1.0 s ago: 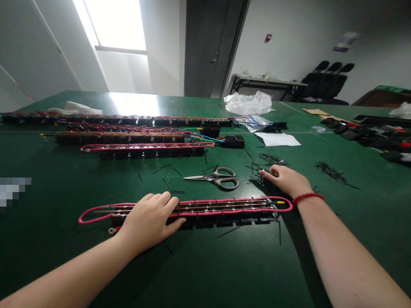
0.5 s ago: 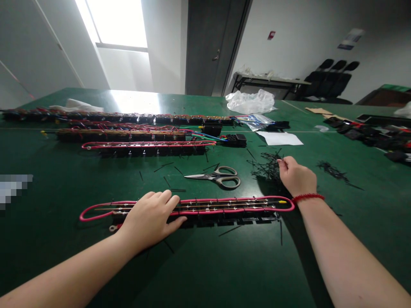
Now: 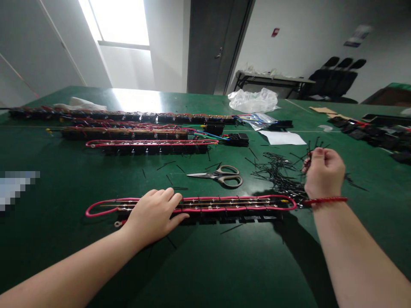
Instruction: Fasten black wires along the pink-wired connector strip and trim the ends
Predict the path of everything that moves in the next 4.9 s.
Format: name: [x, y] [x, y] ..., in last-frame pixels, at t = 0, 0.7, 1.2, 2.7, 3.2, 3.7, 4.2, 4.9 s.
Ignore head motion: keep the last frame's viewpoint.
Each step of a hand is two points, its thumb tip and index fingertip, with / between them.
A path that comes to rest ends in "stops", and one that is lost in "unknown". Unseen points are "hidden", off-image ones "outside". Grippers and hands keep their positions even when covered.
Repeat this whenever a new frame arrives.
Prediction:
pink-wired connector strip: [193, 210] [193, 210] [202, 203] [208, 192] [205, 194] stops
bunch of black ties: [310, 159] [247, 206] [176, 259] stops
left hand: [185, 211]/[179, 201] [188, 211]/[181, 201] [181, 213]/[181, 201] [183, 202]/[184, 190] [181, 200]/[183, 190] [186, 231]/[192, 234] [187, 234]/[190, 237] [185, 241]/[184, 243]
right hand: [317, 147]/[315, 155] [169, 268]/[179, 259] [189, 217]/[183, 200] [196, 201]/[194, 199] stops

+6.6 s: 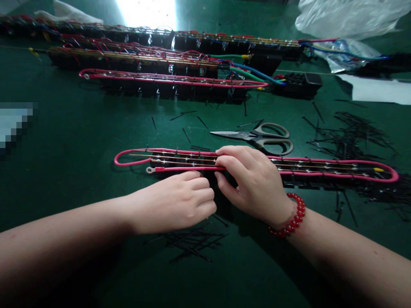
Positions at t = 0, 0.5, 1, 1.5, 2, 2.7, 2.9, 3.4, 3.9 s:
pink-wired connector strip: [252, 169] [255, 170] [255, 170] [256, 169] [257, 169] [259, 167] [259, 167] [262, 169] [261, 170]
single black tie: hidden hidden [211, 212] [212, 189] [212, 182] [220, 180] [219, 181] [219, 182] [212, 167]
left hand: [206, 207]/[204, 209] [208, 210]/[207, 207] [212, 204]/[209, 206] [204, 188]/[207, 189] [206, 186]/[207, 189] [207, 188]/[212, 189] [207, 188]/[213, 190] [208, 191]/[213, 192] [204, 171]/[208, 160]
right hand: [218, 171]/[217, 166] [219, 170]/[216, 166] [219, 170]/[217, 165] [223, 180]/[222, 173] [216, 186]/[213, 183] [227, 181]/[223, 173] [222, 182]/[220, 177] [222, 180]/[218, 176] [229, 172]/[228, 168]

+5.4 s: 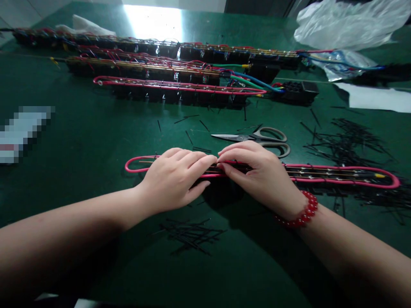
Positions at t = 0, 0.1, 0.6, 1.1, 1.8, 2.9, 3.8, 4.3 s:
single black tie: [218, 163] [218, 161] [217, 165] [215, 169] [210, 175] stops
left hand: [207, 178]/[214, 159] [207, 177]/[216, 160] [200, 183]/[213, 181] [211, 186]/[210, 181] [211, 182]/[200, 182] [203, 169]/[208, 169] [203, 170]/[207, 171] [202, 169]/[206, 172]
right hand: [221, 163]/[218, 163] [221, 162]/[217, 162] [220, 164]/[215, 167] [221, 170]/[218, 170] [215, 176]/[211, 174] [216, 175]/[208, 171] [213, 175]/[208, 172] [210, 180]/[210, 173]

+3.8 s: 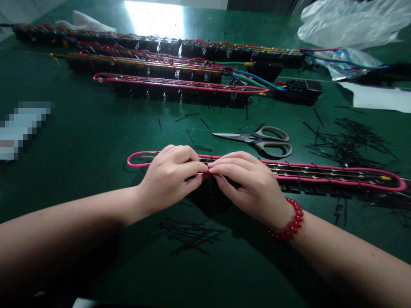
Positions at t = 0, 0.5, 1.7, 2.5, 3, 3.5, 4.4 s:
left hand: [204, 170]/[207, 170] [203, 169]/[207, 171] [206, 179]/[215, 175] [207, 179]/[213, 177] stops

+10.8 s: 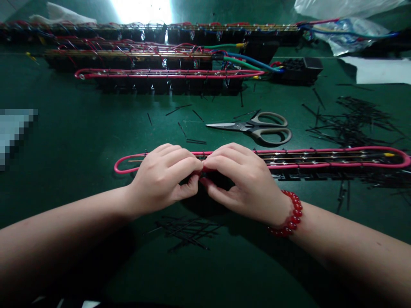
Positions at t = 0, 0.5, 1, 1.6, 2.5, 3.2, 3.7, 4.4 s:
left hand: [197, 171]/[199, 172] [196, 172]/[197, 179] [197, 173]/[200, 175] [202, 194]/[202, 199] [202, 194]/[198, 198] [205, 192]/[196, 199] [203, 189]/[196, 198] [188, 158]/[193, 142]
right hand: [205, 175]/[203, 171] [210, 173]/[204, 171] [209, 172]/[208, 179] [206, 177]/[205, 180] [210, 172]/[208, 171] [209, 175]/[204, 173] [211, 170]/[207, 172] [217, 163]/[214, 165]

